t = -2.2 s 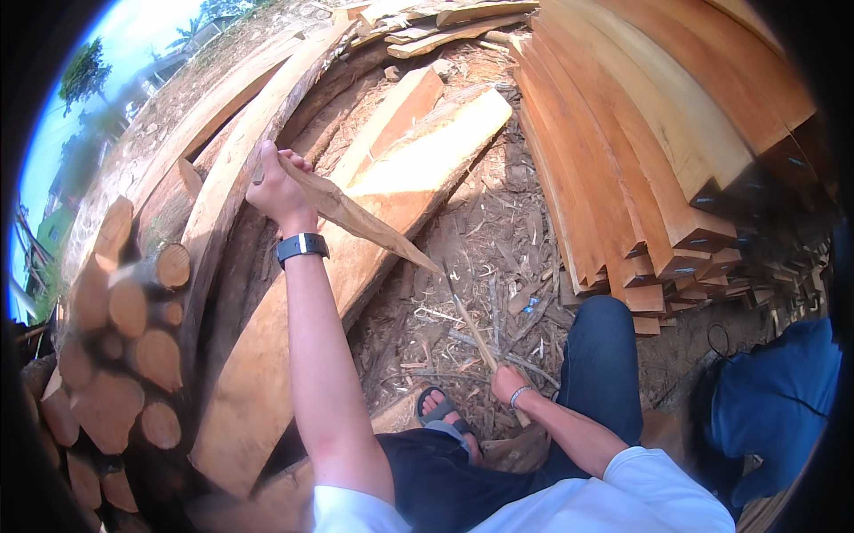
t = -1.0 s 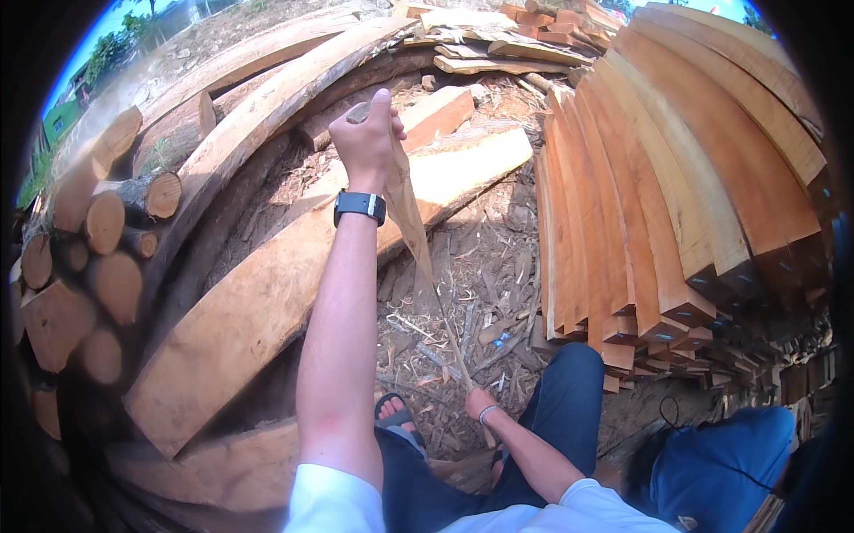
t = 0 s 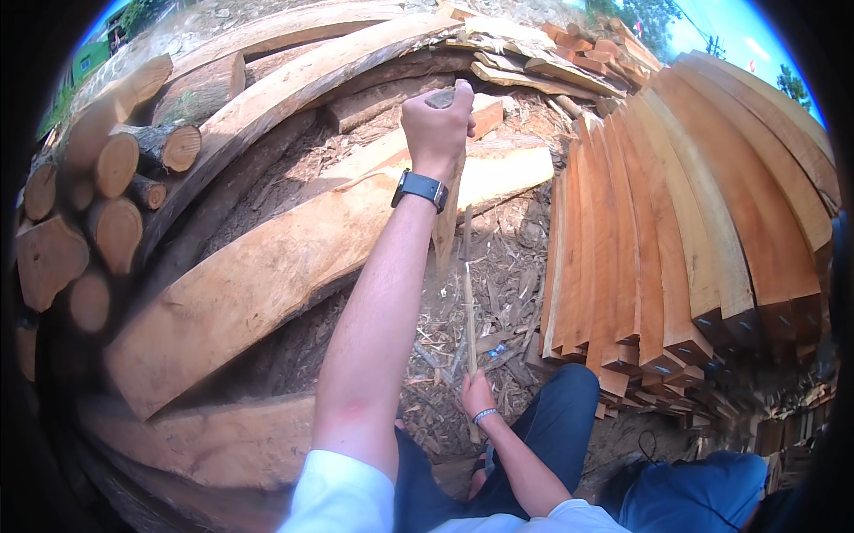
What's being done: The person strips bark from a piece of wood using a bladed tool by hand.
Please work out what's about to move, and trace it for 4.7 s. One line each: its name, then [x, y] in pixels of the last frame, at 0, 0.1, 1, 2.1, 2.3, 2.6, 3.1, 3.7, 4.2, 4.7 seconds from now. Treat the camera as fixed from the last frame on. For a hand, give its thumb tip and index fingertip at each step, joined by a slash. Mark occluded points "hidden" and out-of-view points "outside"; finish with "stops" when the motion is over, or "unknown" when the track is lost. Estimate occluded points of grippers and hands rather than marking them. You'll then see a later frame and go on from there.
tapered wooden stake: [448, 207] [481, 201] [435, 198] [429, 187] [415, 185] [396, 189] [393, 184] [396, 199] [409, 203] [423, 201]
long wooden-handled blade: [471, 322] [476, 356] [473, 311] [451, 365] [461, 347] [459, 358] [456, 353] [454, 352] [451, 342] [457, 339]
left hand: [467, 86]/[469, 110] [504, 83]/[506, 108] [445, 88]/[450, 111] [452, 93]/[451, 107] [419, 86]/[417, 88] [361, 87]/[390, 102] [389, 78]/[387, 104] [378, 82]/[346, 77] [406, 81]/[407, 94] [421, 79]/[422, 96]
right hand: [464, 376]/[472, 380] [473, 402]/[481, 404] [466, 366]/[473, 371] [453, 397]/[461, 400] [461, 389]/[470, 388] [455, 392]/[461, 396] [452, 392]/[459, 394] [452, 390]/[457, 393] [457, 388]/[464, 388] [463, 392]/[470, 392]

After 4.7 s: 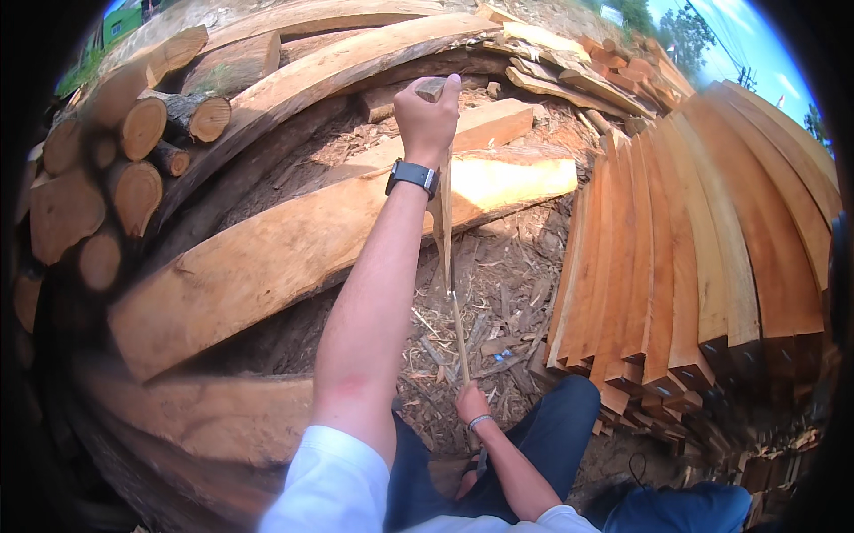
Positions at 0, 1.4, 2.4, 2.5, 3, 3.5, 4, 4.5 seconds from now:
long wooden-handled blade: [460, 338] [452, 350] [454, 355] [454, 346] [467, 315] [463, 337] [458, 347] [457, 360]
left hand: [454, 76]/[453, 94] [467, 79]/[465, 95] [475, 82]/[474, 101] [473, 85]/[470, 104] [461, 84]/[461, 102] [471, 85]/[470, 104] [475, 84]/[475, 103] [485, 84]/[484, 104]

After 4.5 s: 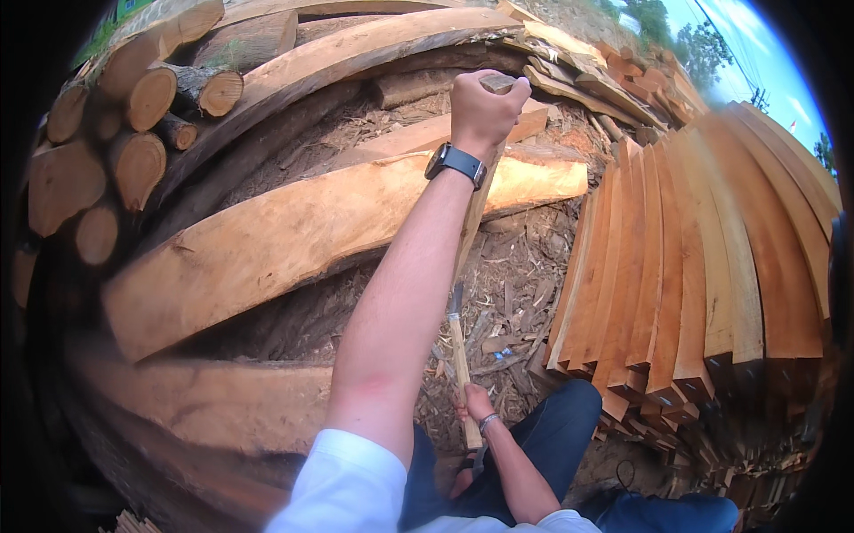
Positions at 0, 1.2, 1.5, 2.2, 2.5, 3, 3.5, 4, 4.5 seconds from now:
long wooden-handled blade: [459, 356] [492, 320] [455, 355] [465, 354] [458, 335] [457, 353] [456, 353] [457, 354] [481, 329]
right hand: [466, 382]/[457, 392] [484, 364]/[474, 374] [458, 395]/[465, 401] [458, 392]/[467, 392] [453, 390]/[465, 387] [460, 396]/[469, 392] [455, 399]/[464, 396] [454, 389]/[456, 396] [465, 372]/[467, 380]

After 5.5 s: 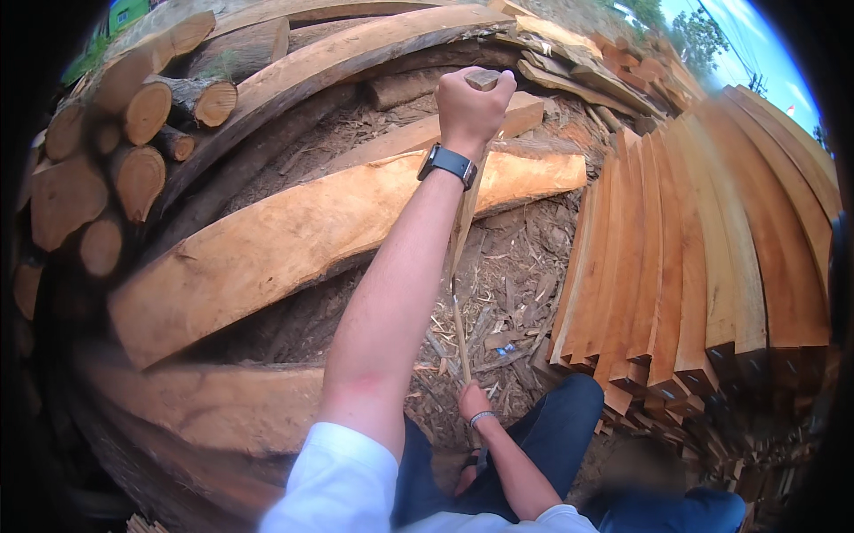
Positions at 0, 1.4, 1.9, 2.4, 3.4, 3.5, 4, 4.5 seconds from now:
tapered wooden stake: [468, 196] [451, 197] [449, 196] [456, 197] [455, 204] [463, 205] [462, 196] [458, 203]
long wooden-handled blade: [462, 340] [495, 301] [470, 324] [455, 352] [457, 350] [460, 347] [467, 334] [475, 315]
left hand: [501, 76]/[498, 96] [475, 70]/[474, 88] [474, 70]/[474, 86] [479, 72]/[478, 87] [492, 73]/[488, 88] stops
right hand: [463, 384]/[469, 388] [469, 371]/[471, 377] [463, 372]/[459, 382] [453, 388]/[451, 397] [460, 377]/[457, 386] [458, 379]/[457, 387] [461, 378]/[465, 382] [465, 374]/[471, 378]

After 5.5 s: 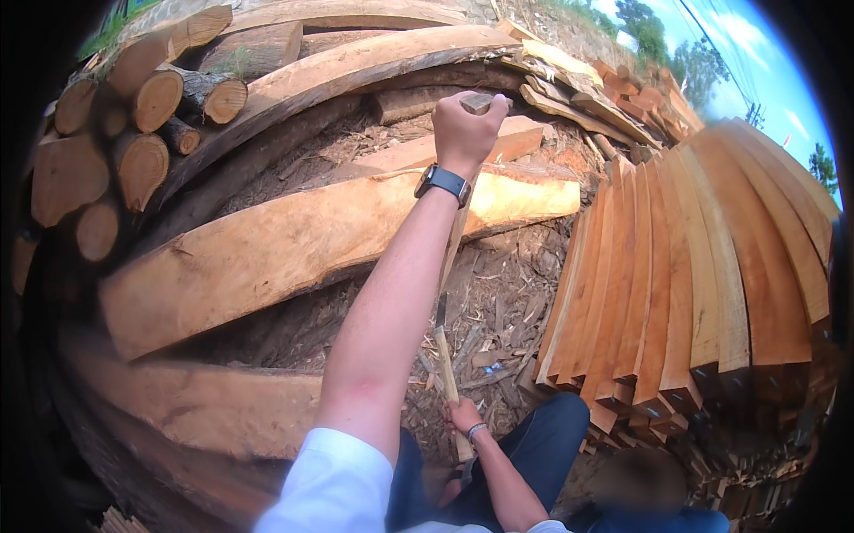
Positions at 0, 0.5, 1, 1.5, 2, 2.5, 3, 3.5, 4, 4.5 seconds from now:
tapered wooden stake: [458, 223] [477, 221] [462, 223] [460, 213] [471, 216] [475, 215] [468, 214] [486, 219] [469, 221] [472, 215]
long wooden-handled blade: [447, 366] [457, 367] [495, 309] [453, 367] [462, 364] [537, 310] [450, 374] [460, 366] [452, 364] [460, 370]
left hand: [502, 96]/[498, 116] [519, 100]/[513, 115] [504, 98]/[498, 117] [496, 95]/[494, 117] [515, 101]/[510, 121] [524, 104]/[519, 125] [515, 102]/[510, 121] stops
right hand: [448, 399]/[447, 406] [458, 395]/[467, 398] [481, 363]/[479, 371] [452, 400]/[451, 406] [467, 391]/[467, 399] [512, 354]/[512, 359] [449, 403]/[449, 411] [457, 397]/[460, 402] [452, 399]/[457, 406] [462, 395]/[458, 406]

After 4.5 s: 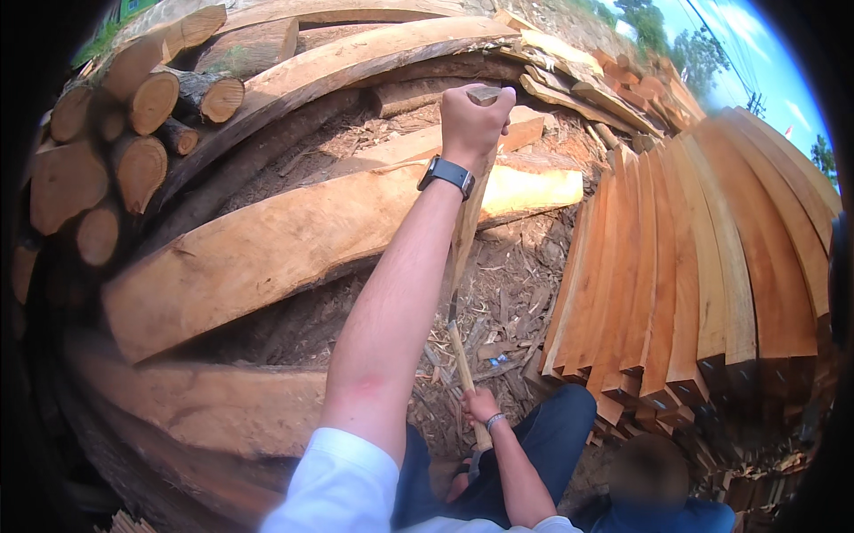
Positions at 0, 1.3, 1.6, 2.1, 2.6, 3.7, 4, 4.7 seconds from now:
tapered wooden stake: [470, 207] [500, 204] [484, 212] [488, 219] [488, 218] [496, 227] [478, 221] [490, 208]
long wooden-handled blade: [463, 362] [465, 358] [475, 334] [464, 357] [474, 347] [467, 364] [464, 360] [465, 356]
left hand: [512, 90]/[510, 110] [549, 109]/[545, 129] [539, 102]/[533, 124] [544, 104]/[537, 126] [545, 107]/[537, 128] [532, 100]/[522, 119] [530, 101]/[522, 118] [537, 100]/[533, 122]
right hand: [466, 388]/[462, 399] [463, 381]/[455, 392] [468, 380]/[468, 391] [467, 378]/[457, 390] [478, 367]/[469, 380] [455, 390]/[453, 404] [463, 387]/[460, 399] [468, 377]/[459, 389]

